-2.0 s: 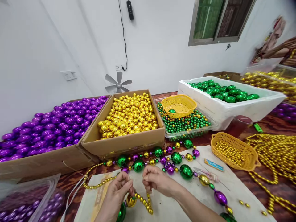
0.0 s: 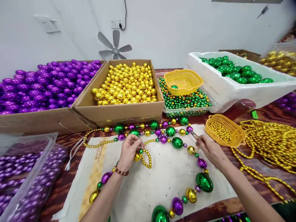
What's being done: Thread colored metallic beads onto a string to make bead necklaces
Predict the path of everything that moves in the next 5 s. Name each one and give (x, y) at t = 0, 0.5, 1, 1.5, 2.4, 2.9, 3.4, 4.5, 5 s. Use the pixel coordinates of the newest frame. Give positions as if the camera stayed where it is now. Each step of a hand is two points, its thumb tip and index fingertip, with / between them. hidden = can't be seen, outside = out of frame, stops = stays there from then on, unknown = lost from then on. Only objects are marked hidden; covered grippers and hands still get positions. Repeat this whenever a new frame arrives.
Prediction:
green, purple and gold bead necklace: (155, 176) (150, 177) (150, 178) (150, 174) (159, 184) (159, 184) (149, 186) (157, 180) (156, 179)
pink-handled thread snips: (196, 137) (150, 149) (150, 150) (155, 149) (204, 152) stops
blue and orange lighter: (202, 140) (202, 140) (202, 140) (202, 140) (203, 140) (203, 140) (200, 135) hidden (146, 147)
short white thread end: (141, 144) (141, 145) (144, 146) (146, 144) (67, 204) hidden hidden hidden hidden
left hand: (142, 139)/(138, 141) (143, 141)/(139, 143) (144, 141)/(141, 143) (147, 142)/(143, 143) (78, 200)/(73, 202) outside (118, 197)/(118, 187) (133, 168)/(135, 155) (132, 169)/(134, 157)
right hand: (198, 141)/(195, 141) (156, 149)/(152, 151) (153, 151)/(149, 152) (162, 148)/(158, 150) unknown

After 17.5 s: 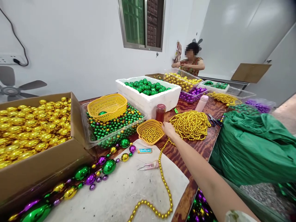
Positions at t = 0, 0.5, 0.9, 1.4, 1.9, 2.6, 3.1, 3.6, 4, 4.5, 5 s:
long strand of small gold beads: (163, 173) (163, 174) (163, 175) outside outside (164, 183) (166, 191) (167, 199) (163, 213) (159, 220) outside
right hand: (162, 127)/(163, 125) (163, 126)/(164, 124) (166, 124)/(167, 122) (138, 182)/(137, 188) (133, 214)/(137, 218) outside/(125, 209) unknown

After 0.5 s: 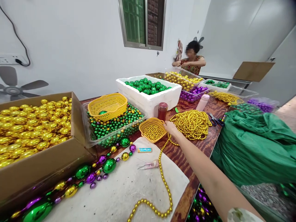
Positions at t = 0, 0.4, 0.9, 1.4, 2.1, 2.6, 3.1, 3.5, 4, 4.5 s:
long strand of small gold beads: (163, 173) (163, 174) outside outside (164, 183) (165, 190) (166, 198) (163, 212) (158, 220) outside
right hand: (163, 125)/(165, 124) (166, 123)/(167, 122) (137, 182)/(136, 187) (132, 213)/(136, 217) outside/(125, 208) unknown

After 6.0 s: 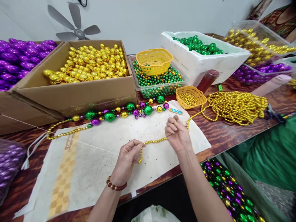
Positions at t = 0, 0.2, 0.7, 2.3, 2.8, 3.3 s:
long strand of small gold beads: (162, 140) (157, 141) (177, 150) (156, 154) (157, 178) (120, 206)
left hand: (142, 143)/(144, 147) (135, 137)/(137, 140) (121, 130)/(124, 129) (124, 160)/(120, 166) (82, 178)/(85, 180) outside
right hand: (170, 120)/(171, 118) (154, 130)/(153, 125) (130, 145)/(129, 148) (179, 149)/(176, 147) unknown

